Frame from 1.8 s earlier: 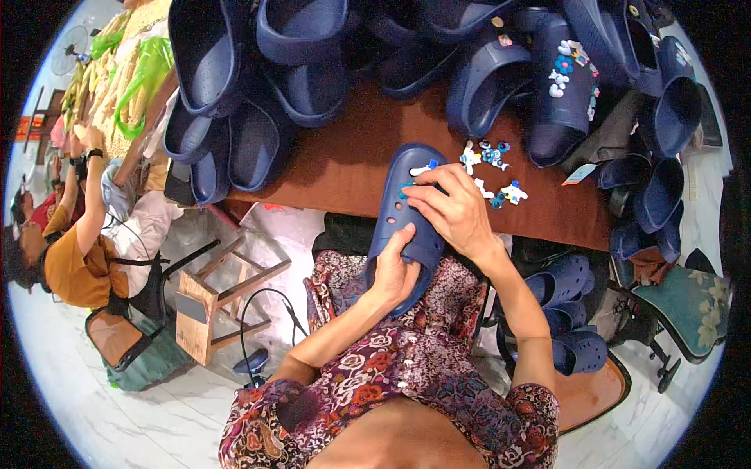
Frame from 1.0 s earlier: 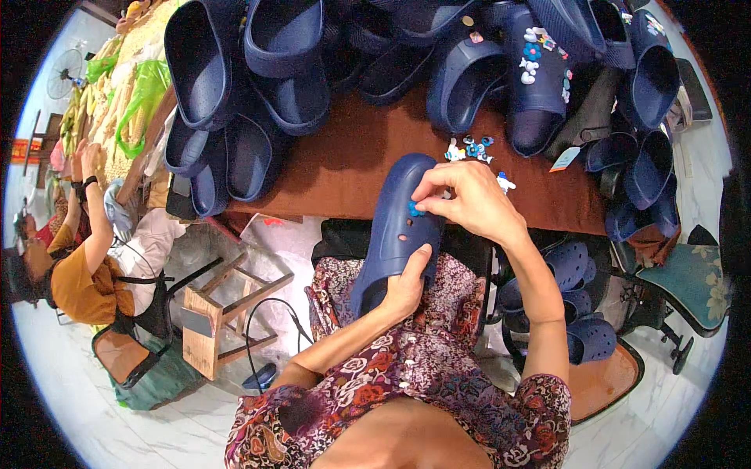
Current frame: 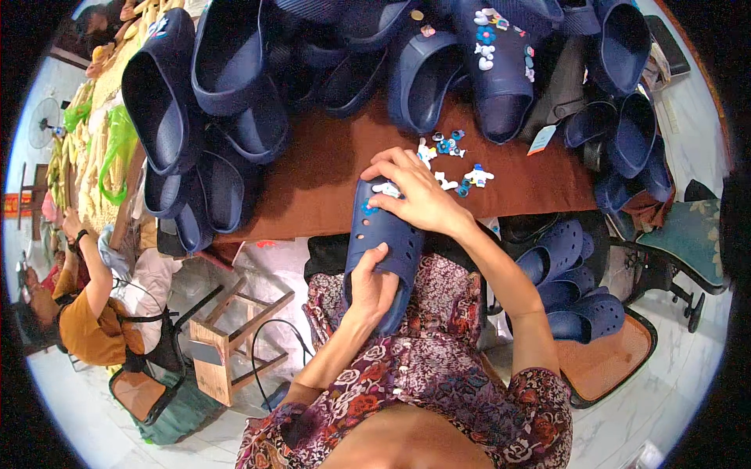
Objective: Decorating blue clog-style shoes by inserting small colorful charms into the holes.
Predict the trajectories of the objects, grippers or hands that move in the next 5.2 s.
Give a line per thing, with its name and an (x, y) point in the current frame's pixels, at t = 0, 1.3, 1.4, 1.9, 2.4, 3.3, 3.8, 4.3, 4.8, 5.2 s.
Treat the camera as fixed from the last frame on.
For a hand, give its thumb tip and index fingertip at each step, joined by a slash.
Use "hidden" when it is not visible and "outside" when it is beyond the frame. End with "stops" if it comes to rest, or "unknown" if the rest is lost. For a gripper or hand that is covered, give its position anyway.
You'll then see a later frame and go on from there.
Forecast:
small pink and white charm: hidden hidden hidden hidden hidden hidden hidden (462, 192) (409, 244) (406, 241)
left hand: (382, 244)/(385, 221) (397, 253)/(386, 232) (395, 252)/(387, 233) (395, 253)/(389, 233) (399, 251)/(389, 230) (399, 253)/(393, 235) (395, 253)/(390, 233) (400, 258)/(384, 236) stops
right hand: (379, 202)/(373, 179) (450, 160)/(453, 146) (440, 166)/(444, 150) (441, 163)/(437, 150) (429, 173)/(429, 162) (414, 228)/(421, 223) (423, 228)/(422, 224) (463, 198)/(469, 189) (417, 243)/(417, 238) (410, 240)/(415, 234)

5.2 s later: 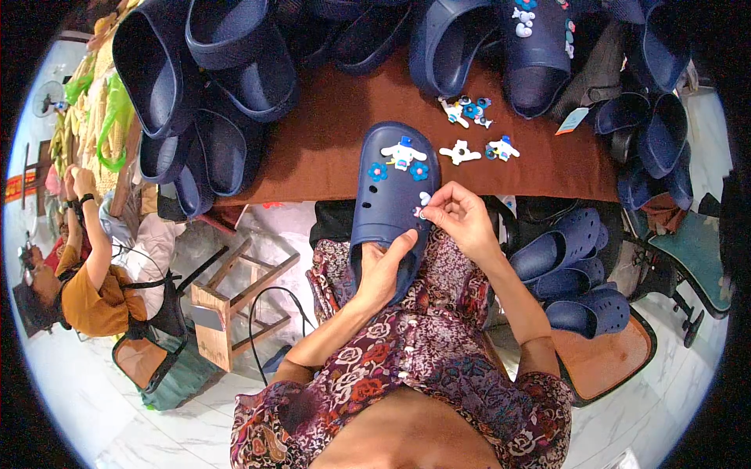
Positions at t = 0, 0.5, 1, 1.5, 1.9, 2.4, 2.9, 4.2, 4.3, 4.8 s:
right hand: (425, 212)/(430, 205) (423, 210)/(430, 203) (432, 202)/(425, 187) (428, 205)/(423, 191) (440, 190)/(440, 176) (497, 160)/(504, 146) (495, 157)/(494, 142) (430, 223)/(430, 209) (430, 223)/(429, 209) (430, 231)/(431, 220)

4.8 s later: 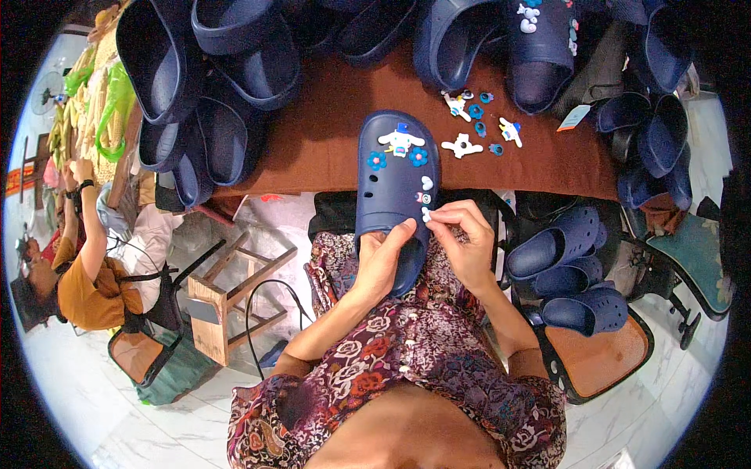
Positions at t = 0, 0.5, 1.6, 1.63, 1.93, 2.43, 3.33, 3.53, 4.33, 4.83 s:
blue flower charm: (377, 159) (381, 161) (375, 162) (376, 162) (377, 163) (375, 159) (391, 161) (398, 160) (424, 164) (434, 176)
white bow charm: (426, 215) (426, 212) (424, 212) (424, 212) (422, 215) (418, 213) (418, 220) (423, 221) (427, 228) (424, 238)
left hand: (408, 221)/(406, 203) (413, 224)/(410, 211) (409, 224)/(409, 208) (409, 225)/(409, 209) (373, 218)/(395, 199) (359, 208)/(380, 193) (365, 206)/(383, 191) (369, 206)/(386, 189) (396, 205)/(404, 187) (407, 218)/(411, 200)
right hand: (432, 223)/(433, 212) (435, 212)/(434, 205) (442, 210)/(442, 199) (439, 213)/(439, 202) (429, 220)/(428, 210) (462, 177)/(459, 168) (473, 98)/(472, 88) (476, 97)/(477, 89) (427, 192)/(422, 179) (434, 197)/(436, 185)

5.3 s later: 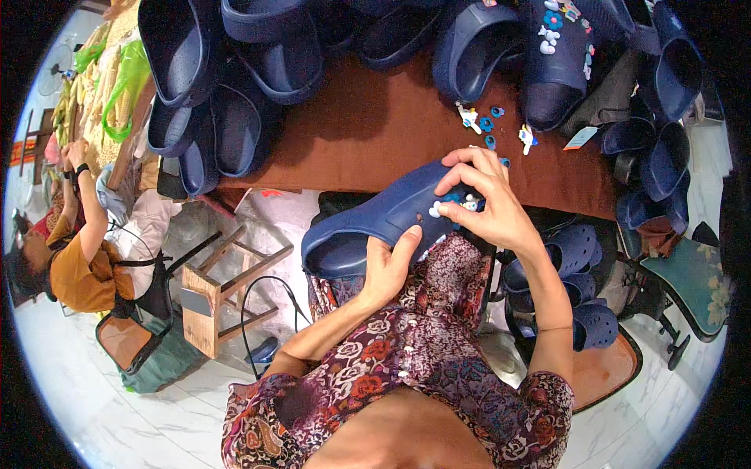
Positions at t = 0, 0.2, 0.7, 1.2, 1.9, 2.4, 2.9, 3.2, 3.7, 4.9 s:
navy blue clog: (399, 223) (399, 224) (410, 230) (419, 220) (418, 219) (413, 218) (403, 229) (405, 230) (411, 225) (441, 220)
white heart charm: (437, 210) (432, 206) (433, 206) (423, 202) (424, 199) (427, 199) (432, 208) (434, 213) (439, 221) (435, 203)
left hand: (415, 229)/(418, 212) (413, 226)/(420, 210) (412, 220)/(424, 211) (397, 220)/(414, 216) (400, 219)/(413, 209) (405, 218)/(415, 206) (413, 225)/(422, 213) (420, 221)/(424, 218) (421, 220)/(421, 214) (418, 207)/(426, 206)
right hand: (444, 211)/(447, 192) (441, 208)/(441, 191) (444, 202)/(444, 182) (508, 133)/(501, 121) (498, 117)/(501, 107) (489, 138)/(480, 132) (430, 210)/(430, 203) (425, 214)/(425, 207) (429, 206)/(429, 199) (505, 203)/(509, 187)

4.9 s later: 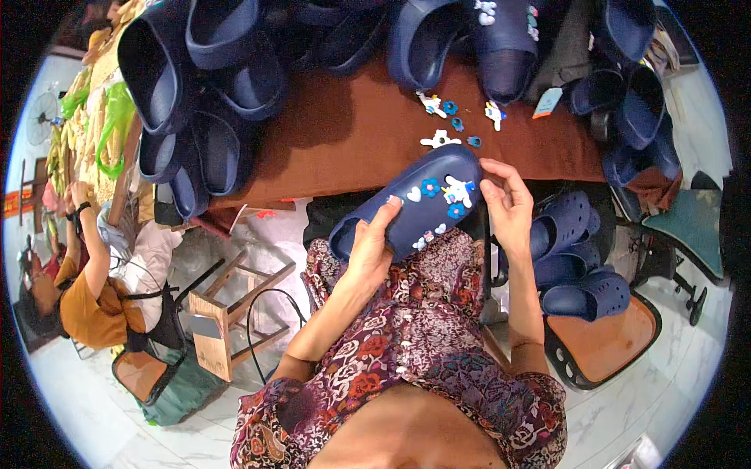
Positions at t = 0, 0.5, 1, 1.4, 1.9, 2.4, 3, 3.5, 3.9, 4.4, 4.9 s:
navy blue clog: (413, 204) (427, 169) (468, 159) (644, 128) (674, 90) (661, 72) stops
navy blue clog: (557, 224) (557, 224) (557, 224) (557, 224) (557, 224) (557, 224) (557, 224) (547, 249) (504, 250) (378, 194) (376, 168)
blue flower charm: (431, 188) (407, 149) (444, 124) (646, 70) hidden hidden hidden hidden hidden hidden hidden
white heart charm: (441, 229) (448, 186) (489, 171) (663, 126) hidden hidden hidden hidden hidden hidden hidden
small pink and white charm: (429, 236) (438, 199) (480, 187) (654, 135) hidden hidden hidden hidden hidden hidden hidden
white bow charm: (419, 244) (431, 210) (473, 200) (648, 142) hidden hidden hidden hidden hidden hidden hidden
white heart charm: (414, 193) (397, 163) (432, 140) (634, 73) hidden hidden hidden hidden hidden hidden hidden
left hand: (397, 199)/(407, 199) (379, 179)/(398, 172) (402, 161)/(433, 154) (433, 197)/(440, 185) (363, 173)/(372, 163) (368, 180)/(379, 170) (369, 178)/(379, 169) (376, 175)/(383, 168) (361, 175)/(370, 166) (350, 228)/(358, 217) (382, 210)/(382, 189)
right hand: (484, 182)/(485, 166) (425, 232)/(457, 187) (411, 243)/(424, 213) (582, 182)/(590, 166) (672, 111)/(656, 112) (661, 73)/(657, 81) (545, 214)/(563, 196) (571, 234)/(574, 211) (545, 222)/(541, 183) (401, 195)/(377, 166) (400, 209)/(394, 162)

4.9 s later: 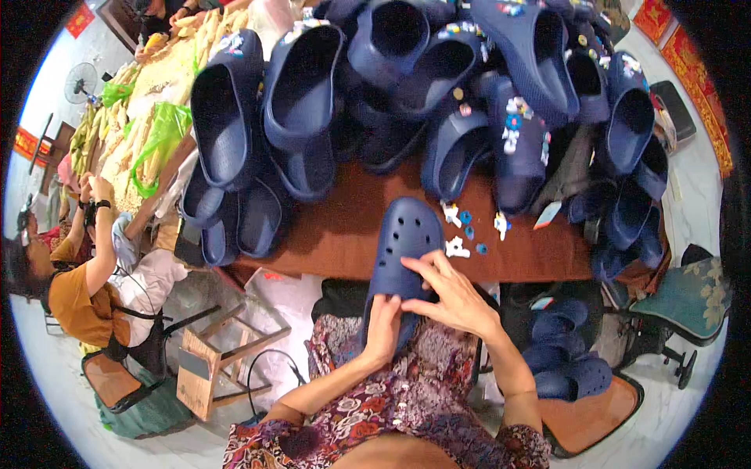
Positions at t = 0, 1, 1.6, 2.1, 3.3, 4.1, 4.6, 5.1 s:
white cartoon dog charm: (451, 213) (451, 205) (438, 239) (427, 239) (421, 233) stops
left hand: (395, 296)/(397, 278) (421, 239)/(416, 221) (434, 263)/(433, 249) (437, 262)/(437, 248) (437, 268)/(437, 250) (421, 264)/(428, 243) (388, 262)/(407, 253) (391, 256)/(413, 245)
right hand: (412, 298)/(413, 258) (458, 214)/(458, 209) (441, 241)/(440, 231) (434, 238)/(435, 234) (423, 232)/(426, 214) (428, 246)/(429, 219) (447, 232)/(437, 217) (448, 244)/(446, 223)

